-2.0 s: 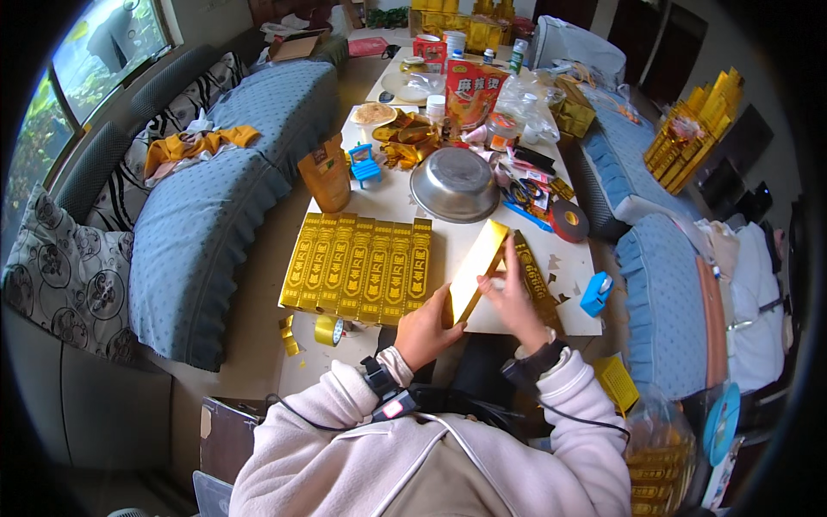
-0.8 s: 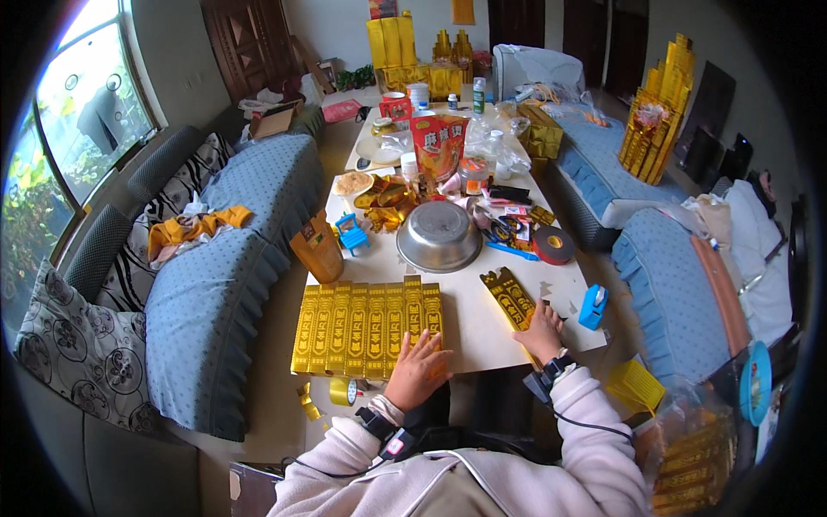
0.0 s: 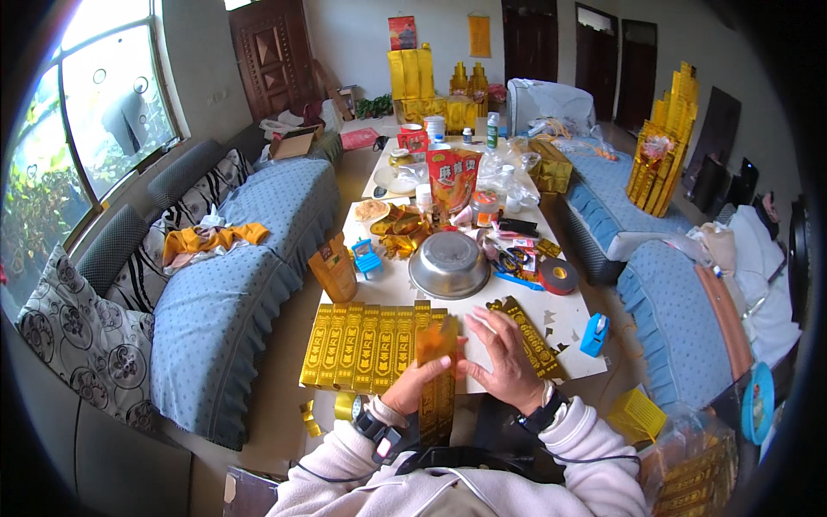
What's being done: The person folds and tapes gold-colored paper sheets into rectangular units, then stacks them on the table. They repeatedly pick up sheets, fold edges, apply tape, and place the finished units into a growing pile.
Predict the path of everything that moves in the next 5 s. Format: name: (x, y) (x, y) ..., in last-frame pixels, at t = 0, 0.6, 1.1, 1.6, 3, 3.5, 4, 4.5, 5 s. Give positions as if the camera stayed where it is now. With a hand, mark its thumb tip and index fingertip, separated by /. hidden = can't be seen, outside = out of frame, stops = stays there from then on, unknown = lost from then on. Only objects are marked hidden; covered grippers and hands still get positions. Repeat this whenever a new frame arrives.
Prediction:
gold paper box: (437, 381) (447, 399) (452, 393) (444, 356) (424, 343) (418, 395) (424, 426) (408, 426) (402, 428)
left hand: (446, 359)/(458, 340) (445, 369)/(472, 377) (465, 389)/(478, 372) (460, 355)/(452, 331) (453, 337)/(402, 298) (450, 389)/(416, 343) (430, 406)/(408, 366) (399, 399)/(394, 387) (400, 399)/(396, 397)
right hand: (461, 364)/(469, 320) (463, 366)/(462, 335) (468, 390)/(469, 370) (460, 366)/(482, 299) (447, 408)/(455, 389) (437, 374)/(428, 351) (421, 398)/(428, 382) (406, 395)/(407, 379) (405, 391)/(410, 388)

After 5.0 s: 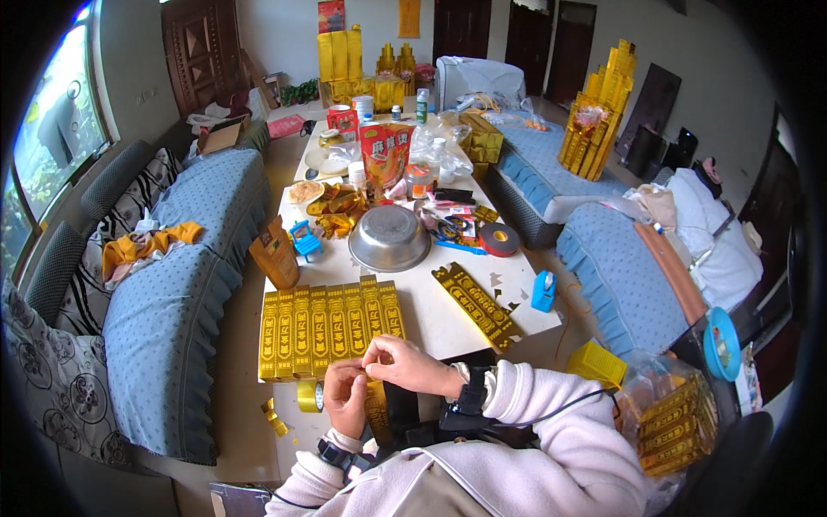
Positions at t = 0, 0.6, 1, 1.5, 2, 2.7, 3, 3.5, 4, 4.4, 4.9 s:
gold paper box: (376, 405) (382, 401) (384, 401) (382, 389) (422, 296) (444, 315) (449, 312) (456, 313) (453, 309) stops
left hand: (364, 378)/(360, 376) (377, 382)/(374, 376) (399, 402)/(377, 370) (405, 403)/(377, 365) (407, 386)/(442, 365) (438, 292)/(445, 285) (443, 291)/(444, 281) (450, 300)/(447, 287) (450, 300)/(449, 289) (465, 317)/(443, 288) (461, 318)/(441, 289)
right hand: (368, 369)/(371, 365) (383, 364)/(381, 362) (388, 377)/(391, 370) (393, 376)/(397, 368) (437, 324)/(409, 310) (436, 343)/(436, 318) (439, 331)/(440, 306) (456, 290)/(458, 281) (465, 282)/(457, 285) (458, 294)/(463, 287) (456, 293)/(456, 284)

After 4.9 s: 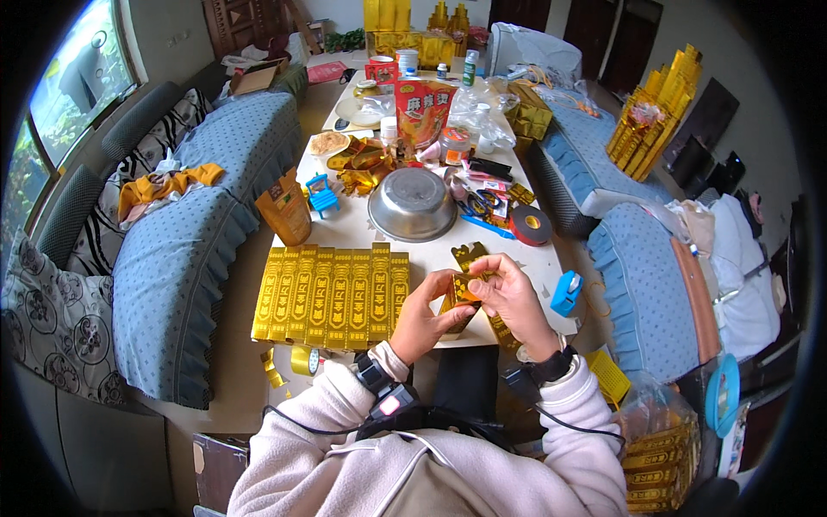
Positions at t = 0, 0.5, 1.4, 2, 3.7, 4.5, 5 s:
gold paper box: (459, 301) (455, 293) (425, 299) (420, 291) stops
gold paper box: (473, 253) (477, 264) (483, 280) (487, 285) (432, 366) (413, 310) (399, 273)
left hand: (471, 312)/(456, 275) (457, 311)/(438, 279) (423, 365)/(440, 323) (429, 344)/(436, 313) (445, 378)/(458, 346) (409, 270)/(415, 263) (421, 268)/(363, 227)
right hand: (471, 285)/(473, 274) (465, 289)/(482, 249) (476, 304)/(506, 272) (488, 303)/(515, 279) (454, 363)/(442, 342) (404, 314)/(401, 304) (417, 341)/(423, 325)

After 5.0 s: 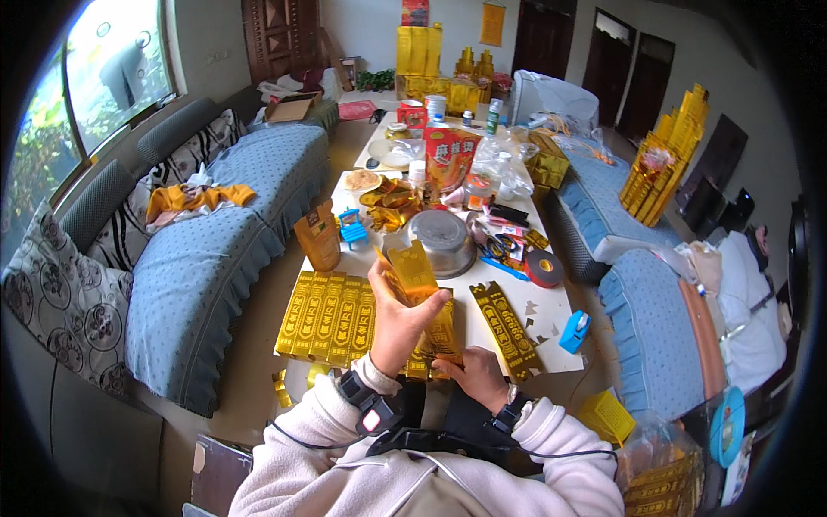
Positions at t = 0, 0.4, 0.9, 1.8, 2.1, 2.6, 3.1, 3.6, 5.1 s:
gold paper box: (424, 300) (421, 328) (397, 373) (387, 392) (387, 392) (398, 390) (401, 390) (360, 381) (392, 313)
gold paper box: (507, 330) (507, 330) (507, 330) (507, 330) (507, 330) (507, 330) (507, 330) (502, 321) (538, 326)
stack of flat gold paper sheets: (508, 332) (508, 332) (508, 332) (508, 332) (508, 332) (508, 332) (508, 332) (503, 324) (538, 328)
left hand: (446, 294)/(396, 256) (446, 330)/(413, 279) (422, 371)/(394, 317) (390, 377)/(386, 368) (391, 382)/(389, 375) (400, 393)/(390, 367) (407, 407)/(395, 372) (346, 379)/(335, 340) (316, 309)/(324, 296)
right hand: (434, 366)/(440, 352) (441, 323)/(437, 289) (414, 358)/(407, 340) (392, 371)/(392, 361) (393, 364)/(390, 356) (400, 375)/(401, 363) (398, 380)/(400, 369) (493, 352)/(522, 322) (468, 332)/(465, 321)

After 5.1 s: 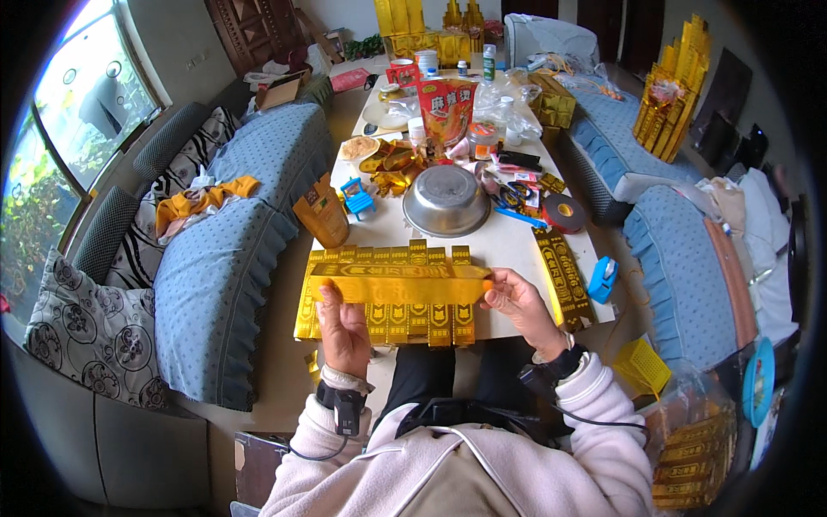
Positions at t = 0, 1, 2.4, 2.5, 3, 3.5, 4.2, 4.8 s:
gold paper box: (403, 283) (420, 320) (390, 377) (387, 376) (384, 387) (382, 379) (390, 374) (394, 380)
left hand: (324, 291)/(332, 275) (437, 346)/(434, 295) (417, 391)/(414, 337) (413, 383)/(410, 341) (397, 385)/(410, 349) (402, 378)/(394, 359) (412, 385)/(401, 366) (422, 394)/(409, 360)
right hand: (487, 293)/(483, 281) (463, 332)/(455, 300) (405, 372)/(414, 366) (403, 369)/(413, 364) (402, 403)/(386, 372) (398, 383)/(394, 368) (411, 359)/(406, 353) (416, 369)/(420, 364)

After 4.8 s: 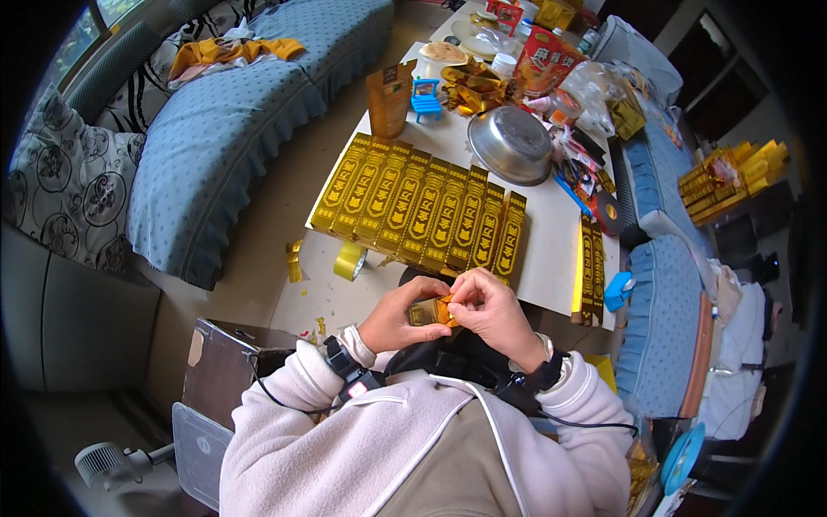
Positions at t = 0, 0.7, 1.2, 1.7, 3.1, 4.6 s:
gold paper box: (433, 313) (501, 269) (542, 254) (539, 243) (541, 236) (541, 236)
gold paper box: (589, 270) (589, 270) (589, 270) (589, 253) (506, 254) (485, 214)
left hand: (448, 335)/(443, 292) (472, 322)/(467, 268) (482, 284)/(483, 252) (493, 315)/(524, 294) (505, 282)/(517, 281) (506, 231)/(493, 211)
right hand: (449, 306)/(456, 301) (530, 261)/(543, 220) (543, 252)/(550, 240) (570, 264)/(600, 258) (531, 253)/(544, 208) (460, 290)/(466, 257)

